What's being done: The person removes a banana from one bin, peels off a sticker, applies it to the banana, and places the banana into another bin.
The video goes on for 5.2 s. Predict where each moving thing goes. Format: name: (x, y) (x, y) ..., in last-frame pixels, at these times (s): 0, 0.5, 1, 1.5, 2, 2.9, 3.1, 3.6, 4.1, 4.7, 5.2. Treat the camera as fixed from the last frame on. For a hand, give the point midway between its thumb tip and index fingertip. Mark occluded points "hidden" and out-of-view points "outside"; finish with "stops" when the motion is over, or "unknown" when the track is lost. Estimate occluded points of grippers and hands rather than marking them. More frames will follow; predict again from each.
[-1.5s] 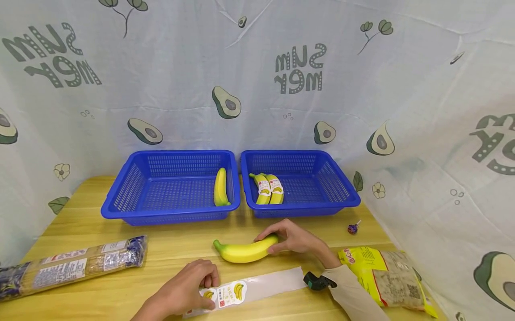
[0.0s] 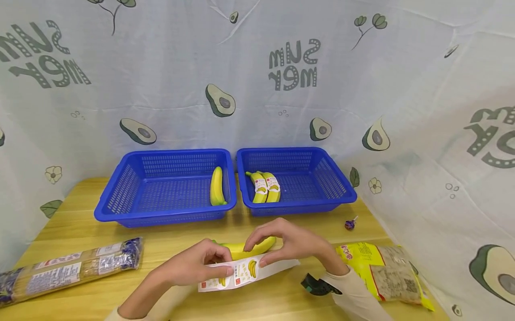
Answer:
white sticker backing strip: (249, 270) (245, 263) (245, 262) (247, 263) (246, 264) (254, 267) (258, 271) (262, 275) stops
white banana label sticker: (246, 271) (246, 260) (247, 260) (245, 264) (245, 263) (248, 259) (248, 256) (248, 251) (251, 248) stops
left hand: (240, 278) (241, 267) (240, 264) (239, 265) (239, 268) (243, 277) (243, 281) (241, 287) (235, 282) (236, 264) (251, 250)
right hand: (261, 259) (248, 259) (250, 257) (254, 257) (258, 256) (261, 250) (261, 249) (259, 245) stops

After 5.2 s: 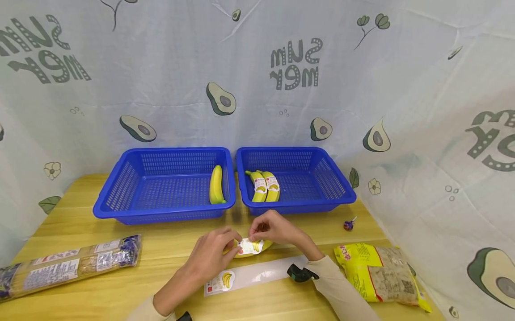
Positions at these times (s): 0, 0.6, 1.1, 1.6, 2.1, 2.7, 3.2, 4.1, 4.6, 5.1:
yellow banana with green stem: (242, 248) (244, 248) (245, 249) (245, 249) (244, 248) (243, 249) (246, 251) (261, 231) (269, 208) (270, 186)
white banana label sticker: (250, 247) (249, 249) (249, 249) (249, 249) (249, 248) (247, 250) (249, 253) (263, 235) (269, 211) (270, 187)
left hand: (250, 250) (250, 253) (250, 254) (250, 254) (250, 254) (243, 252) (246, 248) (246, 233) (261, 215) (255, 205)
right hand: (259, 242) (257, 248) (262, 248) (259, 251) (259, 251) (257, 253) (253, 248) (268, 226) (278, 200) (280, 177)

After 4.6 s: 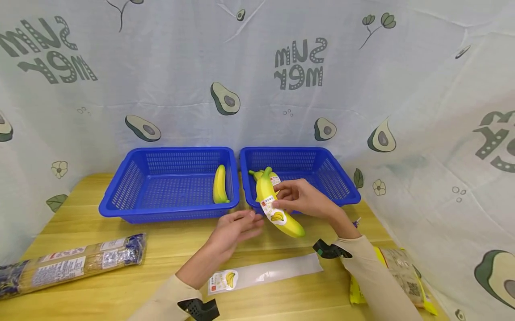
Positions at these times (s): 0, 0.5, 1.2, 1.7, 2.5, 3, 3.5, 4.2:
yellow banana with green stem: (273, 208) (273, 186) (274, 172) (278, 169) (287, 177) (288, 183) stops
white banana label sticker: (273, 210) (273, 187) (275, 171) (277, 167) (287, 177) (288, 183) stops
left hand: (264, 215) (258, 205) stops
right hand: (282, 200) (284, 177) (286, 162) (290, 160) (297, 175) (299, 181) (299, 183) (305, 173)

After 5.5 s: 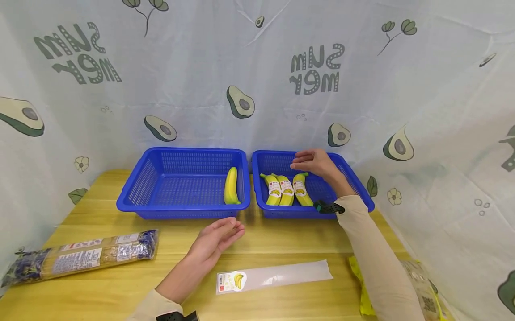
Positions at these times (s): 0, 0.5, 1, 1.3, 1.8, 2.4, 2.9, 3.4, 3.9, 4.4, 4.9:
yellow banana with green stem: (231, 185) (231, 185) (231, 185) (231, 185) (231, 185) (231, 185) (229, 188) (225, 186) (213, 187) (211, 189) (207, 188)
left hand: (245, 223) (228, 218) (219, 213) (212, 213) (178, 213) (132, 202) stops
right hand: (303, 160) (278, 159) (254, 161) (245, 164) (241, 166) (239, 167) (233, 171) (222, 174) (217, 170) (218, 189) (215, 185)

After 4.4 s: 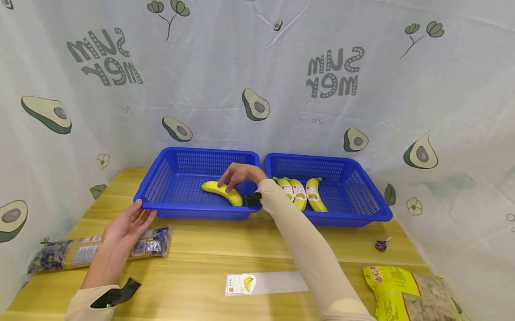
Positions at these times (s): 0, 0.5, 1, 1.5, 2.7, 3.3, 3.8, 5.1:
yellow banana with green stem: (224, 190) (220, 189) (220, 189) (218, 186) (222, 175) (231, 177) (237, 182) (255, 199)
left hand: (149, 199) (148, 199) (148, 199) (148, 200) (148, 199) (147, 199) (147, 199) (191, 220)
right hand: (231, 190) (228, 187) (234, 187) (232, 184) (235, 169) (246, 170) (253, 176) (271, 192)

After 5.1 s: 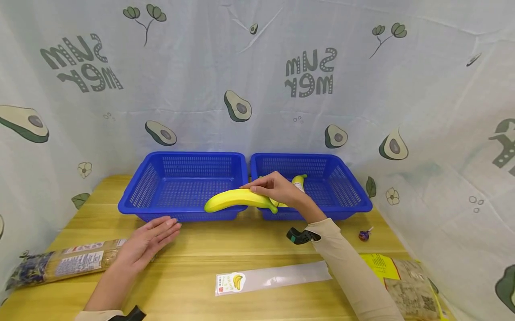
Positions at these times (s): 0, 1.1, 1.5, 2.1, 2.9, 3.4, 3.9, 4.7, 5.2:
yellow banana with green stem: (240, 197) (244, 214) (245, 221) (243, 224) (247, 233) (249, 237) stops
left hand: (176, 222) (217, 226) (221, 231) (220, 236) (227, 243) (229, 248) (230, 249) (227, 256) (231, 280)
right hand: (255, 190) (261, 207) (262, 215) (267, 230) (276, 240) stops

